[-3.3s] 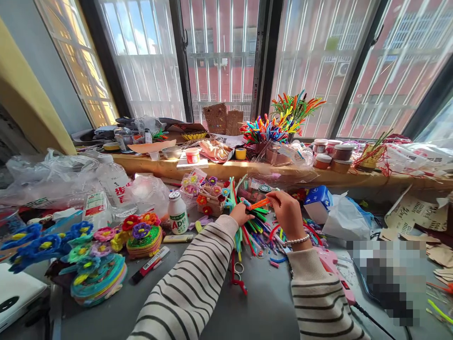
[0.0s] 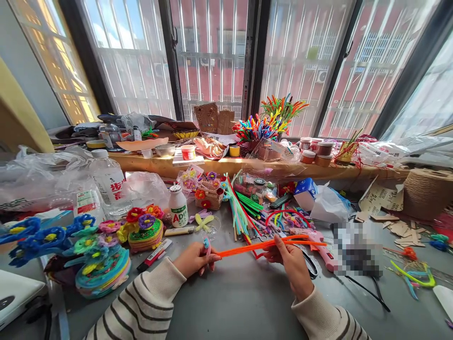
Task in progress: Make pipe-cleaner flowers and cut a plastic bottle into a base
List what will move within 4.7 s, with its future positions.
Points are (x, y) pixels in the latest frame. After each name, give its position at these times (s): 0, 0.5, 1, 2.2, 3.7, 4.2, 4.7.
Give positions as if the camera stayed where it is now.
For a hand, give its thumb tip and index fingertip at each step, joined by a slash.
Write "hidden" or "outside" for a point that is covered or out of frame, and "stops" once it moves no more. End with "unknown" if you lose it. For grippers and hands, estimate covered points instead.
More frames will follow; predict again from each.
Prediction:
orange pipe cleaner: (265, 246) (271, 245) (268, 253) (250, 260) (255, 279) (234, 288) (229, 238)
orange pipe cleaner: (269, 245) (276, 242) (279, 242) (269, 254) (249, 254) stops
left hand: (223, 256)/(220, 261) (211, 237)/(212, 237) (231, 256)/(233, 257) (239, 256)/(240, 249) (244, 287)/(248, 284) (250, 279)/(252, 287) (234, 247)/(235, 252)
right hand: (274, 238)/(266, 245) (290, 233)/(283, 237) (290, 234)/(283, 236) (256, 265)/(249, 268) (273, 240)/(270, 246) (257, 251)/(257, 250) (268, 244)/(264, 241)

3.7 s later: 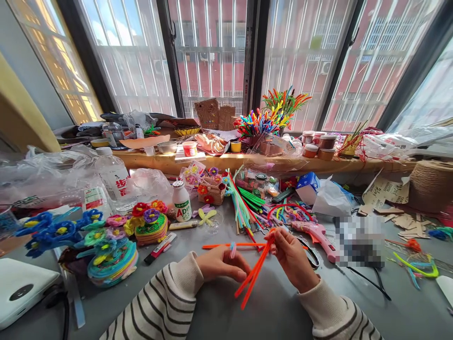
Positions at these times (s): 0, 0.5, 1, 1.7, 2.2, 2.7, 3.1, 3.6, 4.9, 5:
orange pipe cleaner: (256, 269) (236, 278) (231, 231) (233, 245) (229, 242) (223, 233) (222, 234) (222, 234) (226, 249) (226, 249)
orange pipe cleaner: (251, 246) (251, 246) (251, 246) (279, 228) (269, 251) (249, 243) (249, 242) (248, 243) (248, 246) (248, 247)
left hand: (246, 276)/(250, 273) (252, 269)/(254, 276) (236, 239)/(237, 244) (242, 252)/(236, 257) (239, 248)/(233, 261) (234, 236)/(232, 227) (233, 237)/(234, 230) (232, 238)/(235, 234) (226, 245)/(233, 252) (227, 246)/(234, 252)
right hand: (274, 232)/(271, 238) (258, 243)/(258, 242) (269, 236)/(266, 234) (275, 231)/(264, 228) (282, 227)/(278, 231) (267, 239)/(261, 240) (268, 238)/(262, 241) (266, 240)/(261, 244) (262, 245)/(264, 252) (263, 246)/(265, 253)

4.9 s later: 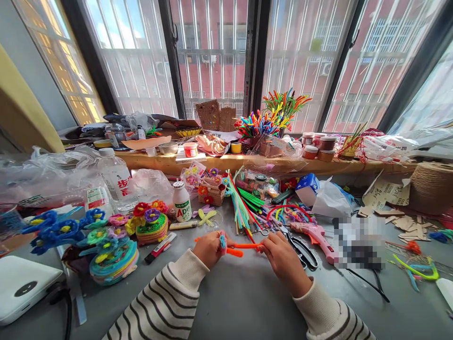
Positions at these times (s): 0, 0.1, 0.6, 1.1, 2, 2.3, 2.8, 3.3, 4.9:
orange pipe cleaner: (225, 249) (225, 249) (221, 242) (221, 242) (220, 240) (218, 239) (218, 239) (215, 237) (217, 242)
orange pipe cleaner: (246, 246) (246, 248) (247, 244) (249, 242) (249, 241) (248, 241) (249, 242) (248, 227) (247, 245)
left hand: (226, 246)/(232, 252) (226, 246)/(233, 252) (220, 239)/(226, 241) (222, 240)/(228, 241) (219, 236)/(225, 238) (218, 236)/(225, 238) (218, 236)/(223, 238) (218, 234)/(220, 235) (223, 242)/(219, 244)
right hand: (261, 246)/(263, 253) (261, 246)/(263, 254) (262, 245)/(264, 253) (268, 238)/(271, 253) (272, 238)/(273, 252) (270, 240)/(270, 251) (273, 241)/(272, 249) (312, 204)/(338, 198) (292, 256)/(297, 256)

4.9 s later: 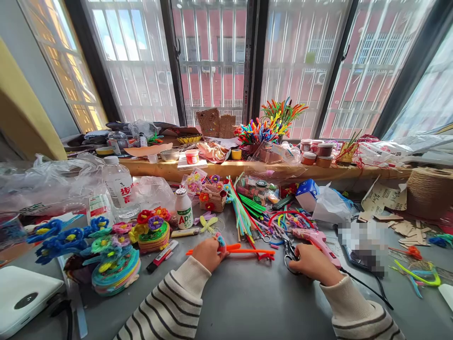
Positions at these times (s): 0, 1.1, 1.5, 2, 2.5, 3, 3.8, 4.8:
orange pipe cleaner: (219, 249) (220, 239) (219, 237) (217, 235) (217, 235) (216, 240) (232, 262) (231, 257)
orange pipe cleaner: (249, 251) (242, 227) (240, 220) (237, 217) (235, 217) (237, 220) (255, 234) (260, 234)
left hand: (225, 249)/(221, 251) (217, 239)/(221, 242) (219, 236)/(222, 236) (216, 232)/(218, 233) (213, 232)/(217, 231) (214, 233)/(220, 232) (239, 254)/(242, 255) (236, 250)/(239, 248)
right hand: (295, 262)/(299, 262) (295, 261)/(287, 256) (309, 260)/(292, 275) (324, 260)/(296, 282) (324, 265)/(295, 284) (318, 261)/(294, 282) (331, 260)/(306, 274) (321, 264)/(308, 280)

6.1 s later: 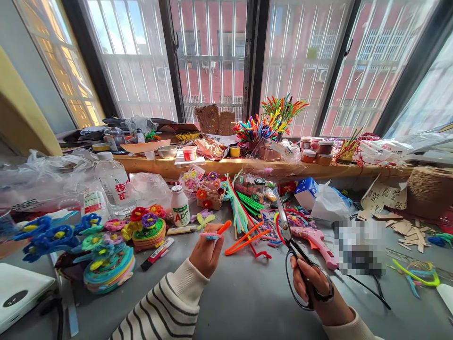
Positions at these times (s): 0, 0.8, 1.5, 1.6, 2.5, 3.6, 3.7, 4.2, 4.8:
orange pipe cleaner: (221, 230) (220, 226) (221, 229) (222, 231) (247, 243) (237, 230) (233, 230) (234, 234) (238, 243)
large black-handled scissors: (290, 244) (266, 268) (262, 274) (262, 274) (275, 259) (300, 255) (307, 262) (306, 275) (322, 287)
left hand: (224, 240)/(228, 227) (221, 234)/(223, 236) (220, 235)/(224, 238) (221, 237)/(224, 242) (230, 252)/(242, 255) (221, 244)/(226, 248) (222, 241)/(223, 249) (230, 240)/(233, 257) (228, 243)/(225, 247)
right hand: (299, 260)/(292, 271) (310, 300)/(281, 315) (311, 296)/(281, 319) (310, 295)/(283, 319) (330, 288)/(293, 307) (300, 284)/(306, 290) (310, 300)/(315, 294) (303, 281)/(299, 284) (253, 235)/(251, 238)

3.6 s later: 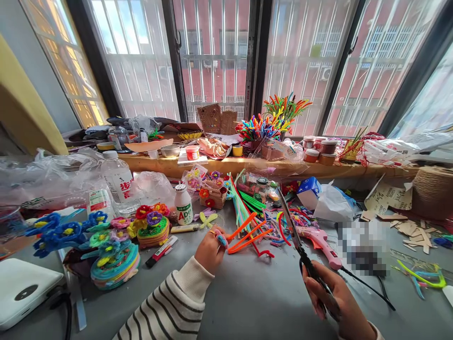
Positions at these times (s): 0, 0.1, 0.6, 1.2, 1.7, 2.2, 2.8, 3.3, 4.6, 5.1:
orange pipe cleaner: (239, 230) (236, 229) (237, 233) (240, 242) (244, 242) (240, 245) (234, 243) (236, 246) (234, 249) (225, 242)
large black-handled scissors: (303, 255) (310, 262) (309, 274) (326, 287) stops
left hand: (224, 243)/(229, 247) (225, 240)/(226, 247) (233, 239)/(236, 255) (231, 242)/(228, 246) (239, 246)/(238, 246) (233, 242)/(230, 233) (231, 242)/(231, 234) (230, 243)/(231, 238) (230, 246)/(239, 238) (220, 246)/(226, 244)
right hand: (303, 284)/(309, 290) (313, 300)/(318, 294) (306, 281)/(302, 283) (256, 234)/(253, 238) (259, 232)/(253, 233) (251, 239)/(250, 243) (246, 247)/(238, 246) (246, 249)/(237, 250) (243, 249)/(241, 255) (238, 254)/(238, 249)

